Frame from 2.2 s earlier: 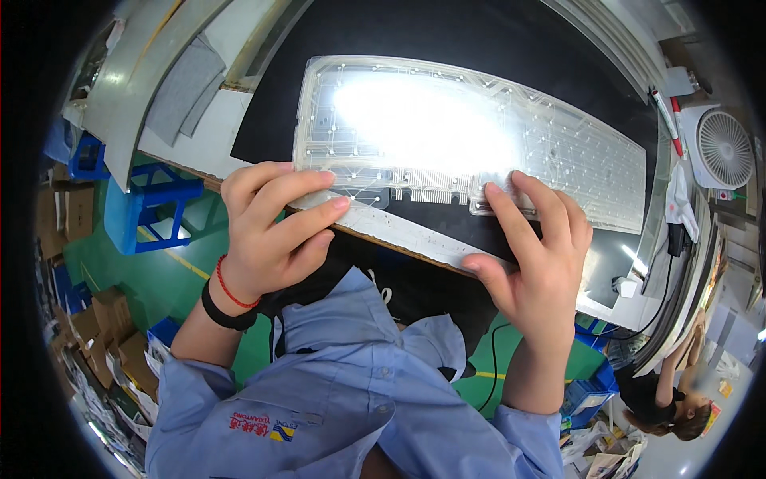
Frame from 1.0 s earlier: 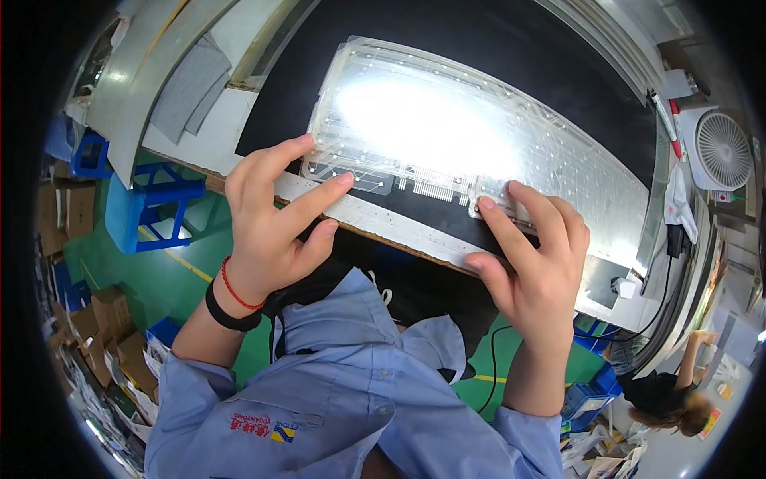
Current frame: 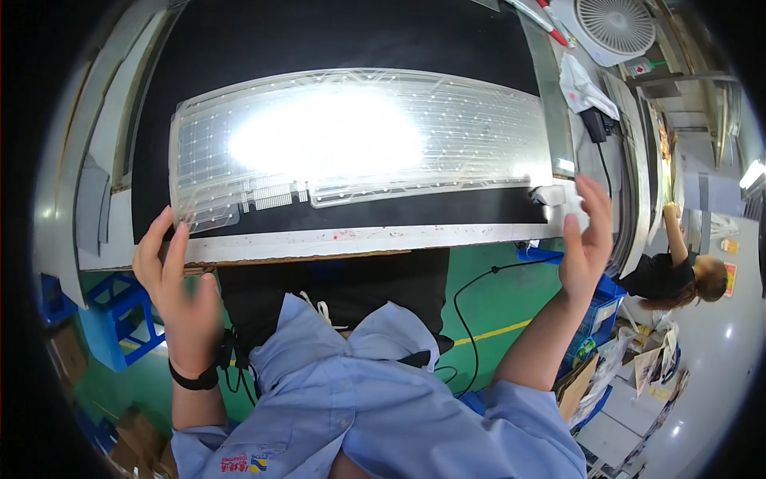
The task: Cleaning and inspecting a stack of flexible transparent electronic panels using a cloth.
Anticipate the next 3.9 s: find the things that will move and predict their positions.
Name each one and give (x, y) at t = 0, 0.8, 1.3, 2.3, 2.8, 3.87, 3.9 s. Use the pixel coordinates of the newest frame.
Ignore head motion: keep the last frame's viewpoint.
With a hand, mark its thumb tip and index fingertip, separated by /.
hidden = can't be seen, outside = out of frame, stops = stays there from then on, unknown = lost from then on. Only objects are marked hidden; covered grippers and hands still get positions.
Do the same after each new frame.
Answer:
small white eraser: (554, 195) (517, 235) (381, 321) (435, 284) (451, 287) (369, 295) (363, 295)
left hand: (204, 269)/(184, 219) (308, 325)/(311, 285) (358, 324)/(354, 335) (317, 294)/(320, 280) (366, 289)/(379, 262) (364, 311)/(365, 287) (356, 310)/(355, 289)
right hand: (568, 216)/(578, 184) (524, 230)/(524, 223) (382, 318)/(386, 313) (452, 272)/(443, 256) (460, 296)/(462, 272) (384, 289)/(375, 270) (379, 287)/(369, 269)

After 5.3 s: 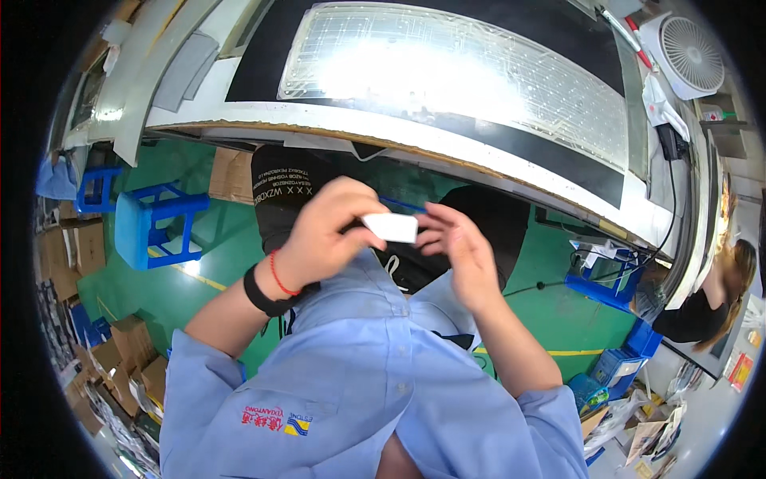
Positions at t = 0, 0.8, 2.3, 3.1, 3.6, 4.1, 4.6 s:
small white eraser: (390, 228) (401, 237) (428, 240) (432, 230) (428, 235) (400, 226) (418, 230)
left hand: (384, 243)/(383, 213) (399, 241)/(404, 232) (378, 250)/(394, 215) (374, 224)/(377, 196) (376, 241)/(385, 201) (394, 229)/(400, 229) (408, 241)/(419, 231)
right hand: (452, 228)/(427, 206) (420, 238)/(413, 232) (425, 258)/(431, 226) (451, 221)/(434, 240) (445, 229)/(424, 248) (444, 252)/(443, 226) (449, 257)/(460, 222)

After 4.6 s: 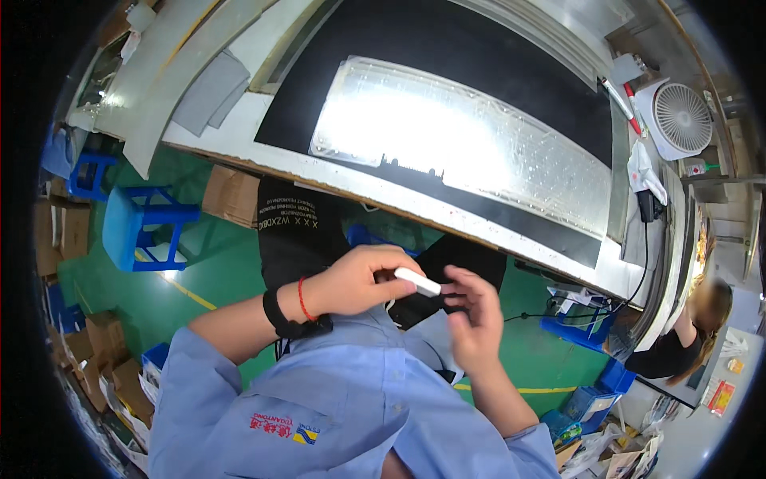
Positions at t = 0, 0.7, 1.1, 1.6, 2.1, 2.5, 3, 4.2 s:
small white eraser: (418, 281) (464, 242) (400, 154) (397, 144) (405, 159) (415, 202) (401, 144) (425, 194)
left hand: (408, 290)/(419, 282) (279, 243)/(270, 250) (387, 238)/(381, 142) (377, 232)/(382, 139) (372, 228)/(382, 137) (370, 225)/(386, 137) (367, 219)/(385, 135) (348, 231)/(374, 147)
right hand: (444, 307)/(455, 277) (458, 253)/(465, 221) (405, 175)/(406, 139) (411, 176)/(403, 130) (424, 178)/(407, 148) (426, 220)/(419, 183) (415, 173)/(409, 136) (443, 226)/(429, 172)

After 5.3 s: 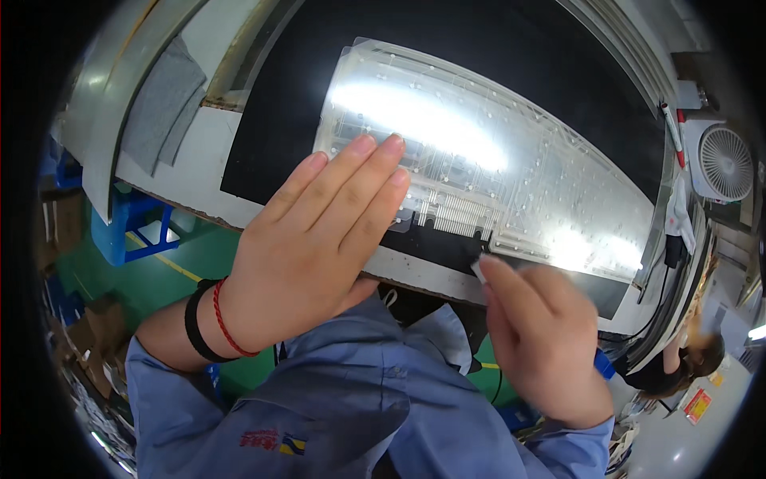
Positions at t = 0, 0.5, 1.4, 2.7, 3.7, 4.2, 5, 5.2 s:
small white eraser: (480, 269) (475, 200) (490, 244) (452, 207) (467, 210) (462, 237) (457, 254) (462, 222)
left hand: (352, 277)/(399, 176) (348, 270)/(400, 170) (347, 261)/(389, 170) (353, 270)/(390, 170) (349, 266)/(395, 174) (351, 269)/(398, 174) (361, 265)/(397, 172) (367, 265)/(400, 173)
right hand: (500, 314)/(490, 256) (493, 231)/(483, 199) (480, 267)/(498, 222) (459, 262)/(461, 203) (483, 259)/(471, 214) (483, 275)/(474, 228) (476, 281)/(473, 231) (476, 263)/(470, 214)

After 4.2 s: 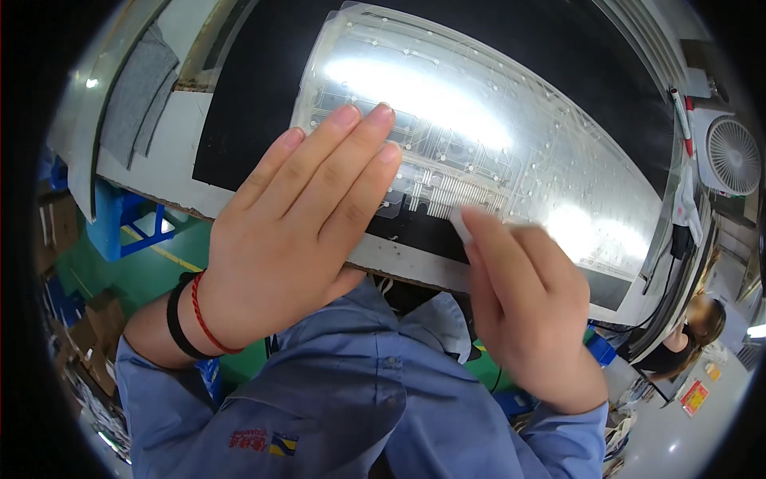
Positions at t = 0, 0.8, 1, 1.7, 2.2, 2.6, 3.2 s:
small white eraser: (461, 223) (456, 242) (462, 205) (458, 210) (460, 275) (431, 218) (418, 257)
left hand: (340, 258)/(387, 153) (350, 255)/(386, 150) (356, 254)/(389, 151) (354, 254)/(384, 149) (364, 257)/(375, 152) (373, 254)/(378, 156) (378, 247)/(380, 154)
right hand: (485, 265)/(475, 213) (477, 271)/(474, 216) (477, 252)/(470, 197) (471, 259)/(469, 197) (478, 305)/(471, 256) (439, 249)/(437, 190) (433, 283)/(426, 230)

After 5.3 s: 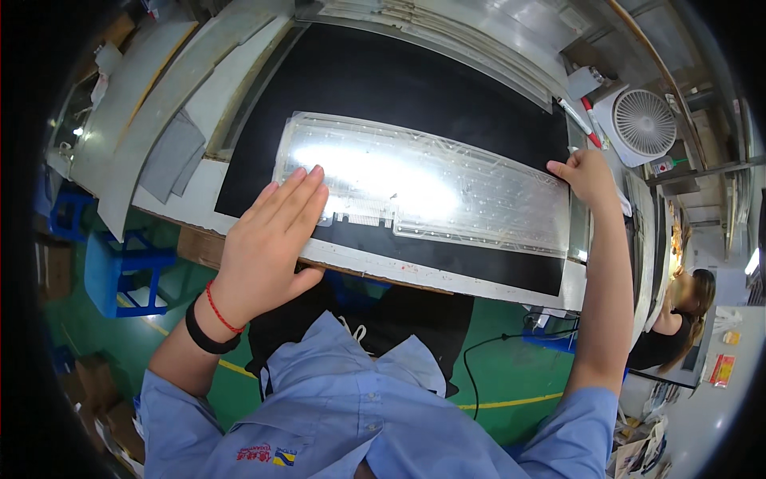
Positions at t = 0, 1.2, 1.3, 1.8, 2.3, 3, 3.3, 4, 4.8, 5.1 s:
white wiping cloth: (624, 201) (624, 201) (624, 201) (624, 201) (596, 177) (389, 112) (382, 327) (303, 355) (285, 349) (334, 240)
right hand: (553, 160)/(576, 177) (566, 153)/(568, 140) (566, 152)/(568, 141) (596, 163)/(580, 175) (594, 194)/(599, 180) (410, 125)/(406, 114) (374, 298)/(369, 294) (347, 345)/(340, 339) (332, 369)/(315, 357) (323, 296)/(302, 276)

